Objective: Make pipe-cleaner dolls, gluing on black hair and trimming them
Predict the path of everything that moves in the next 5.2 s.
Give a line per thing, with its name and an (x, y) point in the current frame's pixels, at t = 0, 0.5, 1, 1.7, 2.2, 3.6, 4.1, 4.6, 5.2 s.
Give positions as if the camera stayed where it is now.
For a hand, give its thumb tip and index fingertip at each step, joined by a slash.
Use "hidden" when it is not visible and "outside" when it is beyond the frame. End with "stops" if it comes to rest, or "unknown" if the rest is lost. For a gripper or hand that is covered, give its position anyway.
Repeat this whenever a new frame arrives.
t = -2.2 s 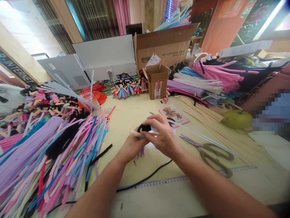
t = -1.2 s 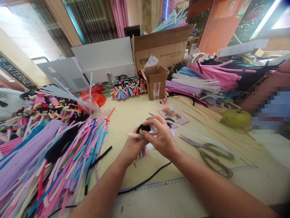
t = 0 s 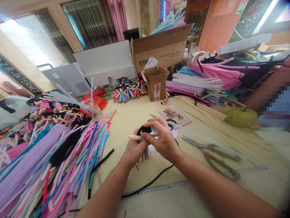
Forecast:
left hand: (150, 136)/(149, 130) (142, 130)/(148, 128) (139, 129)/(147, 129) (140, 129)/(150, 133) stops

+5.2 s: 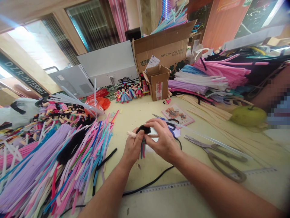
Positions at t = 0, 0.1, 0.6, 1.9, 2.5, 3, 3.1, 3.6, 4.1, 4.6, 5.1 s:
left hand: (143, 129)/(147, 127) (143, 129)/(147, 128) (141, 131)/(151, 129) (143, 130)/(148, 127) (145, 133)/(151, 129) (149, 135)/(152, 129) (150, 134)/(152, 129) (149, 134)/(152, 129) (149, 132)/(152, 131) (147, 132)/(151, 128) (142, 130)/(144, 127)
right hand: (148, 134)/(145, 127) (148, 134)/(145, 127) (147, 133)/(148, 129) (148, 133)/(147, 128) (149, 132)/(148, 128) (150, 130)/(148, 127) (150, 130)/(148, 127) (149, 130)/(148, 127) (152, 126)/(148, 121) stops

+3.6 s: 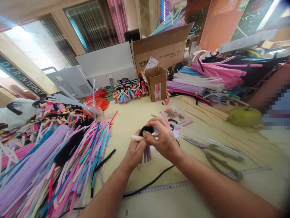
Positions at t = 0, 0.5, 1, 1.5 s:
pipe-cleaner doll with black hair and striped skirt: (147, 142) (145, 141) (144, 140) (141, 138)
left hand: (148, 135)/(151, 130) (147, 133)/(151, 132) (146, 132)/(150, 129) (140, 131)/(143, 127)
right hand: (148, 131)/(147, 127) (151, 127)/(147, 121) stops

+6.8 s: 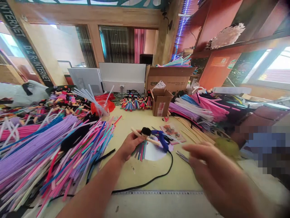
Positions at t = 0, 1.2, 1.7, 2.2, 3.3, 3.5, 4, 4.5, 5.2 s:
right hand: (192, 151)/(188, 144) (147, 135)/(148, 133) (145, 136)/(147, 134) (145, 136)/(146, 135) (149, 132)/(146, 130) (148, 133)/(144, 131) (146, 136)/(144, 131) (148, 133)/(146, 130) (151, 129)/(147, 129)

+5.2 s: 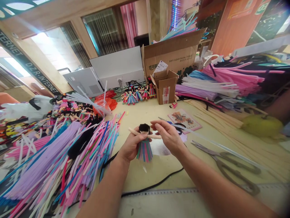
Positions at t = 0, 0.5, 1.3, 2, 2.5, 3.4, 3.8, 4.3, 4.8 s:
pipe-cleaner doll with black hair and striped skirt: (145, 141) (147, 139) (146, 133) (146, 133) (144, 142) (146, 164) (149, 215) outside outside
large gray-handled scissors: (222, 161) (222, 161) (222, 161) (222, 161) (222, 161) (223, 165) outside hidden outside
left hand: (148, 134)/(148, 129) (153, 135)/(149, 132) (151, 134)/(147, 129) (149, 135)/(146, 127) (151, 135)/(147, 130) (150, 148)/(158, 147) outside/(161, 196) outside/(168, 215) outside/(177, 217)
right hand: (155, 124)/(151, 123) (149, 133)/(148, 127) (148, 135)/(151, 119) (149, 135)/(149, 126) (154, 125)/(151, 123) (240, 179)/(225, 162) outside/(226, 212) unknown

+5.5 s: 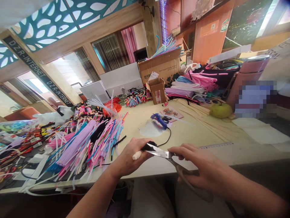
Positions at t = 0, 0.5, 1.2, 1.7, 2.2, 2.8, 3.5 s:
pipe-cleaner doll with black hair and striped skirt: (145, 150) (146, 148) (145, 147) (142, 149) (138, 148) (137, 151) (146, 150)
large gray-handled scissors: (176, 163) (175, 160) (171, 154) (165, 148) (175, 148) (182, 146) (193, 143)
left hand: (154, 151)/(155, 147) (155, 149)/(156, 148) (152, 144)/(154, 146) (147, 142)/(151, 144) (140, 143)/(144, 141) (139, 149)/(144, 143) (155, 154)/(153, 144)
right hand: (182, 173)/(167, 154) (180, 166)/(165, 148) (173, 157)/(163, 148) (166, 152)/(160, 152) (178, 148)/(171, 141) unknown

